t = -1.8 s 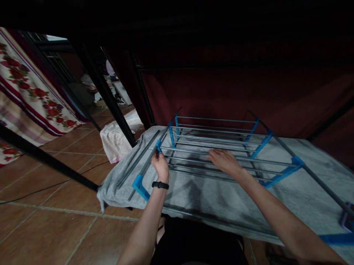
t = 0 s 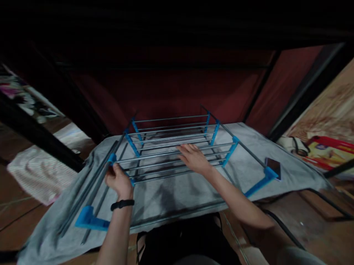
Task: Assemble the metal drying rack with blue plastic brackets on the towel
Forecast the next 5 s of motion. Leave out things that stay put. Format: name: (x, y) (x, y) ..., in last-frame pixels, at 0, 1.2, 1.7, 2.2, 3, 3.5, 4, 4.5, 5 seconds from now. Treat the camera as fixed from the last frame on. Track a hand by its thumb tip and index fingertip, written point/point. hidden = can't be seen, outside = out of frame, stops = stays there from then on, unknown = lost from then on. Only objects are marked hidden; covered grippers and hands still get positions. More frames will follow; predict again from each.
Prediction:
metal drying rack with blue brackets: (174, 158) (179, 158) (179, 158) (181, 161) (181, 160) (182, 161) (179, 161) (180, 160) (183, 159)
right hand: (180, 158)/(176, 149) (244, 143)/(234, 140) (242, 143)/(237, 142) (244, 140)/(237, 142) (243, 140)/(237, 140) (242, 141)/(236, 140) (240, 145)/(236, 140) (237, 143)/(234, 140) (238, 141)/(235, 141)

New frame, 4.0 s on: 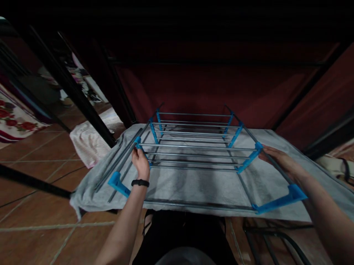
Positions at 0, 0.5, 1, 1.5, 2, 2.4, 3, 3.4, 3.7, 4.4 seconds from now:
left hand: (142, 150)/(139, 144) (168, 153)/(169, 140) (206, 151)/(211, 146) (209, 148)/(210, 146) (210, 148)/(211, 145) (209, 148)/(211, 146) (209, 148)/(211, 145) (210, 148)/(211, 146) (210, 148)/(211, 146) (206, 152)/(202, 149)

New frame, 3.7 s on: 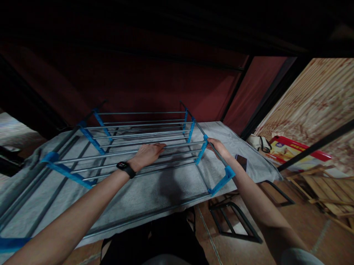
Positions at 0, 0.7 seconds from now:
left hand: (163, 150)/(166, 146) (158, 154)/(155, 152)

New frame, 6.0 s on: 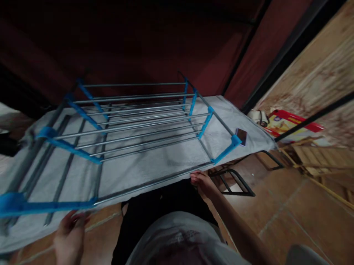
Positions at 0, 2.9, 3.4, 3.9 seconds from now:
metal drying rack with blue brackets: (149, 136) (148, 132) (151, 131) (152, 129)
left hand: (88, 213)/(83, 210) (40, 151)/(35, 146) (23, 153)/(19, 147) (51, 142)/(48, 137)
right hand: (197, 176)/(197, 174) (206, 112)/(206, 110) unknown

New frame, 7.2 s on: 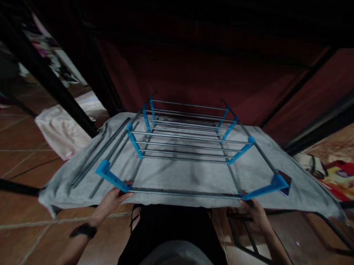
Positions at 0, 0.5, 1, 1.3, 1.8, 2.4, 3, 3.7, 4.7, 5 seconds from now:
silver metal rod: (114, 159) (114, 159) (114, 159) (114, 159) (96, 150) (121, 162) (164, 203) (173, 199) (184, 197) (184, 197)
left hand: (132, 193)/(132, 186) (131, 194)/(133, 186) (116, 190)/(120, 187) (99, 186)/(99, 180) (92, 186)/(89, 189) (84, 225)/(84, 225) (114, 221)/(116, 222) (153, 208)/(153, 205) (162, 204)/(163, 198) (162, 204)/(164, 197)

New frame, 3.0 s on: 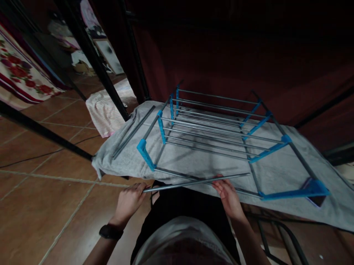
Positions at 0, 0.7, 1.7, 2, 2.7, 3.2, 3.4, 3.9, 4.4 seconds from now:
silver metal rod: (188, 184) (193, 182) (202, 182) (202, 182) (208, 181) (207, 180) (207, 180) stops
left hand: (145, 190)/(145, 191) (176, 187)/(176, 184) (184, 185)/(184, 180) (185, 185)/(185, 179) (187, 180)/(188, 177) (188, 178)/(189, 176) stops
right hand: (222, 183)/(221, 180) (230, 181)/(229, 181) (241, 189)/(239, 187) (242, 189)/(240, 187) (242, 192)/(241, 192) (241, 191)/(238, 191) (241, 190)/(238, 190) (238, 189)/(237, 190) (240, 187)/(237, 188)

